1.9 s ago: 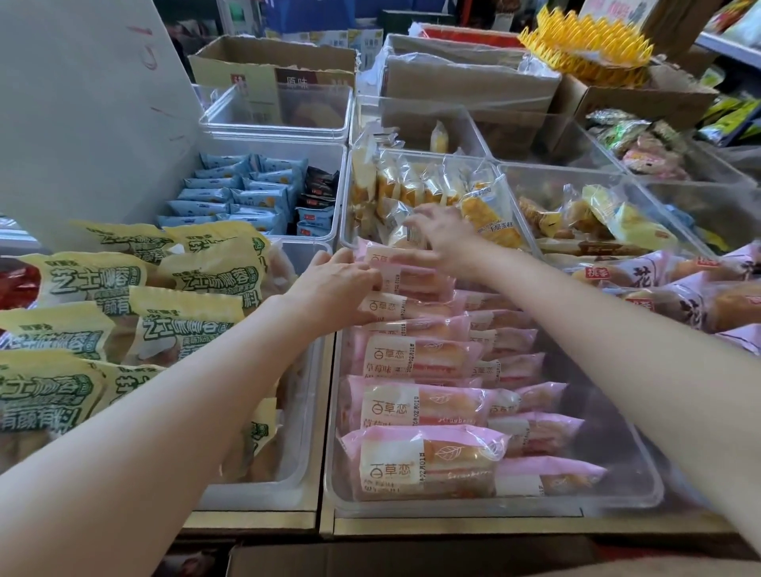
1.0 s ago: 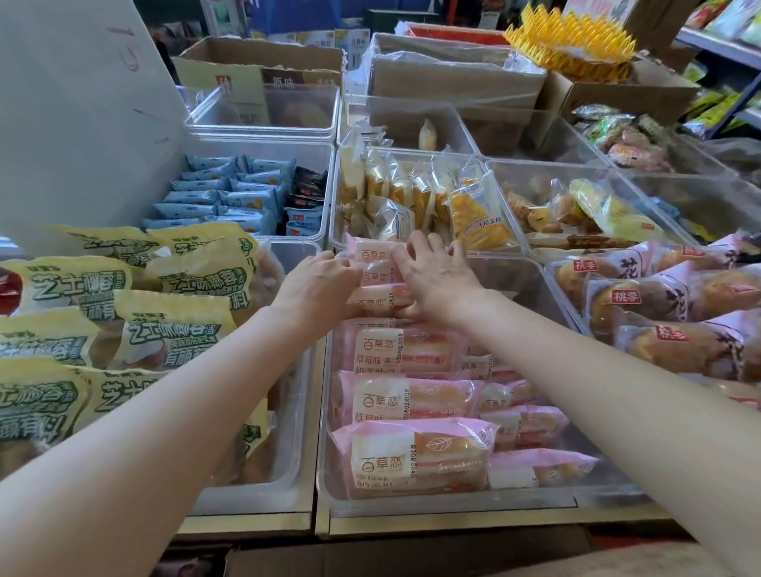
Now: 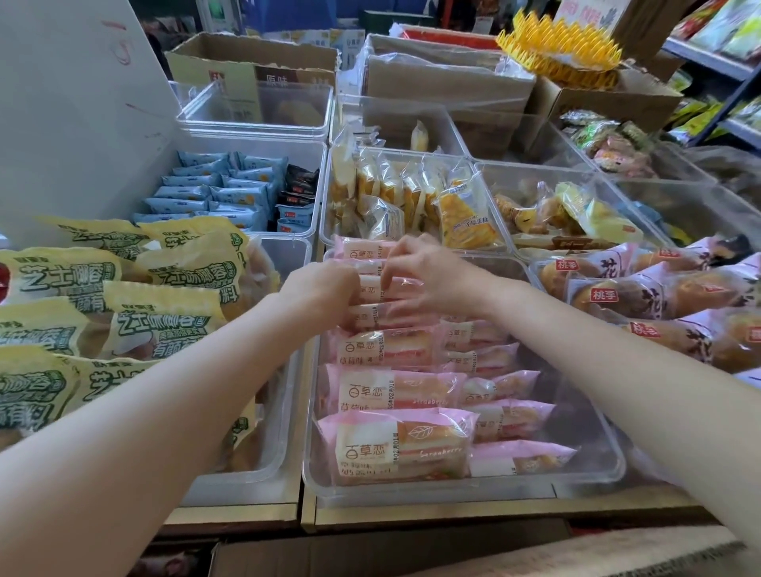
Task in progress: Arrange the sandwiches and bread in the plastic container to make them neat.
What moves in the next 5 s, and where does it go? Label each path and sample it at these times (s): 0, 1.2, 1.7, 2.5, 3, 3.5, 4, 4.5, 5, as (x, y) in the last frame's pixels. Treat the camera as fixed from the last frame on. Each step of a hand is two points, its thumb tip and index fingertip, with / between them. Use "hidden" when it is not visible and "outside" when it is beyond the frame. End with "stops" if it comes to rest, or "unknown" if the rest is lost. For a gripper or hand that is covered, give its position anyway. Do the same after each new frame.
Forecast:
pink wrapped sandwich: (383, 315) (381, 311) (380, 343) (386, 338) (390, 335) (394, 351) (390, 337) stops
left hand: (354, 315)/(348, 304) (364, 329)/(362, 252) (368, 367)/(371, 340) (362, 367)/(375, 360) (372, 342)/(365, 333) (367, 348)/(379, 281) (377, 328)/(366, 265) (372, 281)/(369, 243) (361, 282)/(351, 247)
right hand: (382, 313)/(380, 285) (389, 320)/(390, 256) (388, 372)/(387, 348) (393, 328)/(391, 286) (383, 357)/(389, 341) (380, 364)/(381, 286) (377, 306)/(408, 257) (383, 267)/(393, 231) (378, 289)/(403, 250)

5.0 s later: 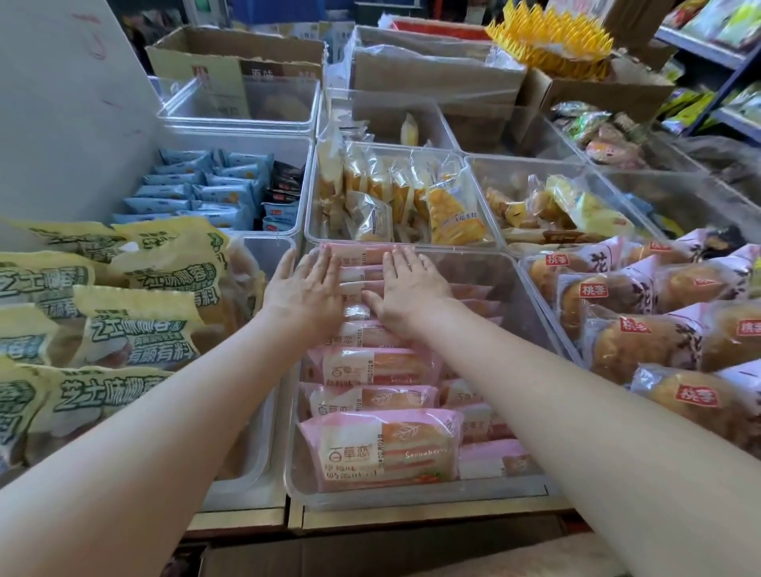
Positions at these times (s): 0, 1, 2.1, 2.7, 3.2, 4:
pink wrapped sandwich: (382, 449) (382, 449) (375, 434) (372, 419) (372, 432) (371, 434)
left hand: (346, 282)/(336, 245) (354, 433)/(346, 385) (363, 454)/(384, 382) (351, 431)/(359, 355) (374, 381)/(355, 318) (359, 314)/(335, 288)
right hand: (363, 288)/(389, 247) (373, 406)/(366, 391) (401, 418)/(376, 384) (377, 420)/(351, 333) (364, 458)/(346, 355) (364, 327)/(375, 283)

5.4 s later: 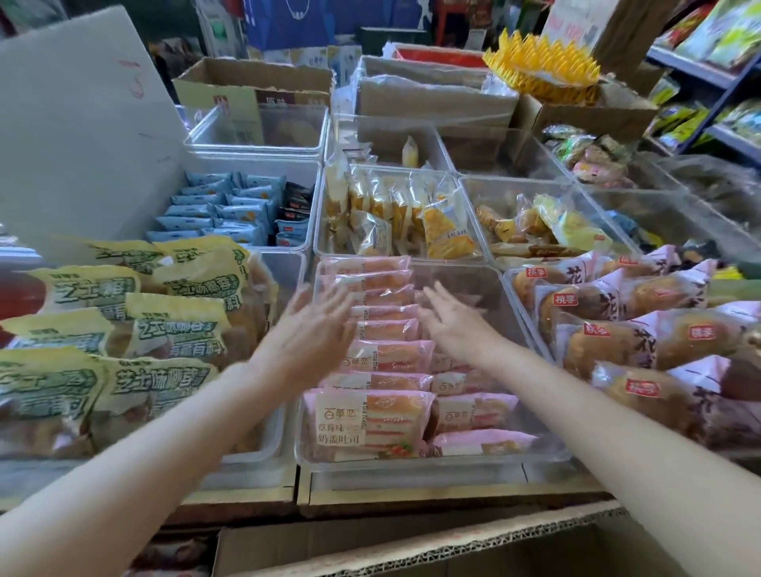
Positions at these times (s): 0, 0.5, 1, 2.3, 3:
left hand: (364, 319)/(357, 285) (382, 381)/(353, 333) (362, 336)/(341, 296) (376, 327)/(390, 296) (380, 429)/(361, 326)
right hand: (415, 306)/(422, 281) (377, 358)/(412, 314) (371, 337)/(388, 302) (362, 319)/(362, 283) (379, 427)/(380, 328)

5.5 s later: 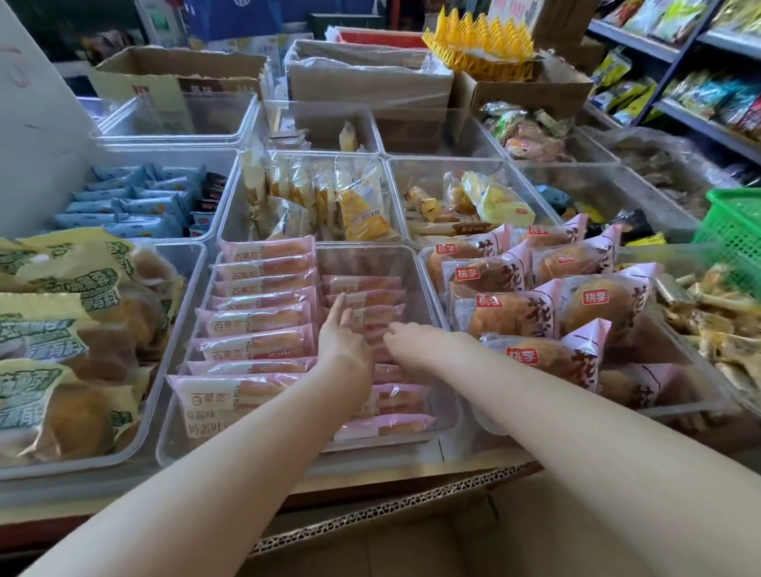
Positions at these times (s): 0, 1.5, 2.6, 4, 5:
left hand: (354, 370)/(345, 359) (342, 330)/(340, 297) (366, 395)/(364, 374) outside (326, 332)/(351, 297)
right hand: (402, 355)/(388, 345) (389, 307)/(375, 293) (395, 359)/(379, 337) (59, 370)/(56, 330) (463, 312)/(427, 272)

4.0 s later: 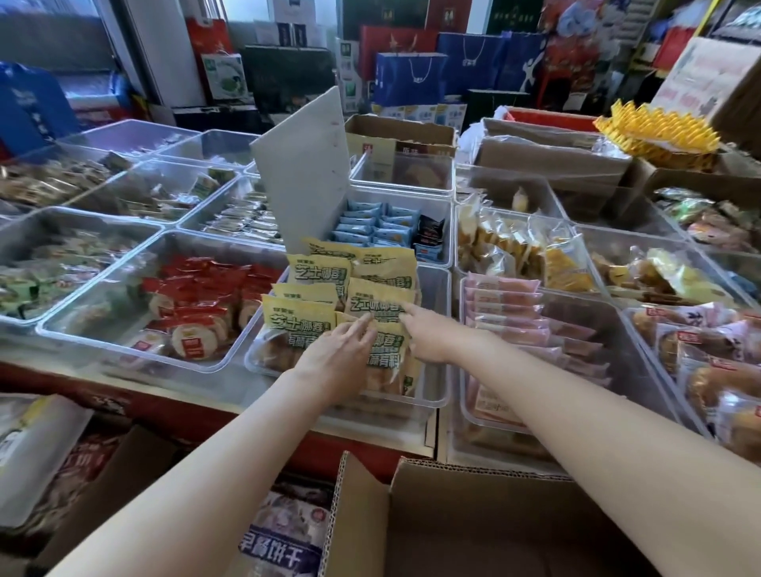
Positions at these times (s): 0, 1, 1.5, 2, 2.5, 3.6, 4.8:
bread bun in pink wrapper: (743, 426) (743, 426) (736, 434) (725, 435) (724, 438) (749, 452) (749, 452)
left hand: (362, 357)/(380, 314) (655, 352)/(659, 333) outside outside/(732, 389) outside/(730, 350) (689, 344)/(671, 325) outside
right hand: (417, 337)/(399, 311) (753, 363)/(703, 327) outside outside outside/(743, 353) (695, 323)/(679, 310) outside

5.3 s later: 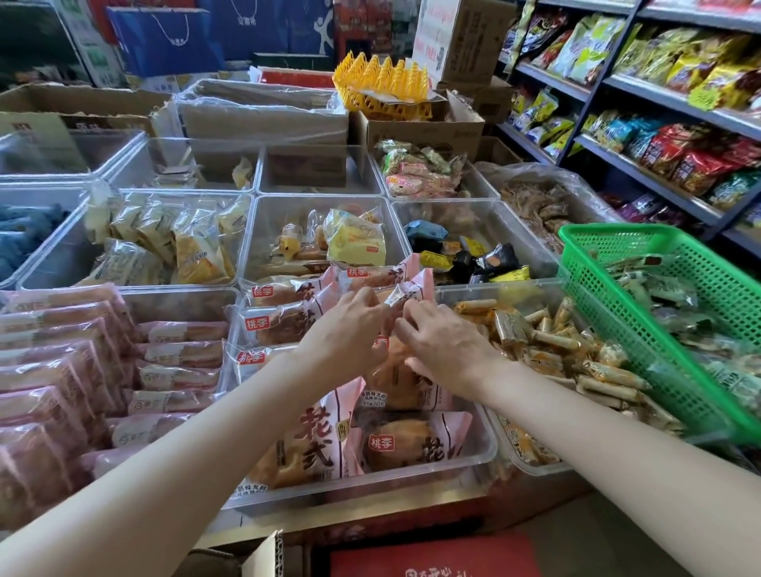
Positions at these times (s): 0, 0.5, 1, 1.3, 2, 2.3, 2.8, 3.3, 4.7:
bread bun in pink wrapper: (398, 371) (411, 373) (421, 380) (412, 383) (405, 372) (402, 372) (398, 354) stops
bread bun in pink wrapper: (378, 276) (378, 276) (378, 276) (378, 276) (378, 276) (378, 276) (378, 291) (385, 294) (375, 293)
left hand: (392, 340)/(392, 321) (370, 413)/(382, 379) (365, 375)/(372, 370) (390, 342)/(389, 317) (387, 344)/(368, 289) (405, 352)/(365, 338) (358, 294)/(363, 259) (342, 281)/(365, 258) (307, 442)/(321, 345)
right hand: (413, 367)/(405, 334) (393, 406)/(378, 407) (395, 432)/(387, 434) (417, 324)/(410, 312) (414, 374)/(398, 279) (412, 390)/(379, 310) (382, 294)/(373, 263) (412, 273)/(391, 253) (321, 459)/(311, 337)

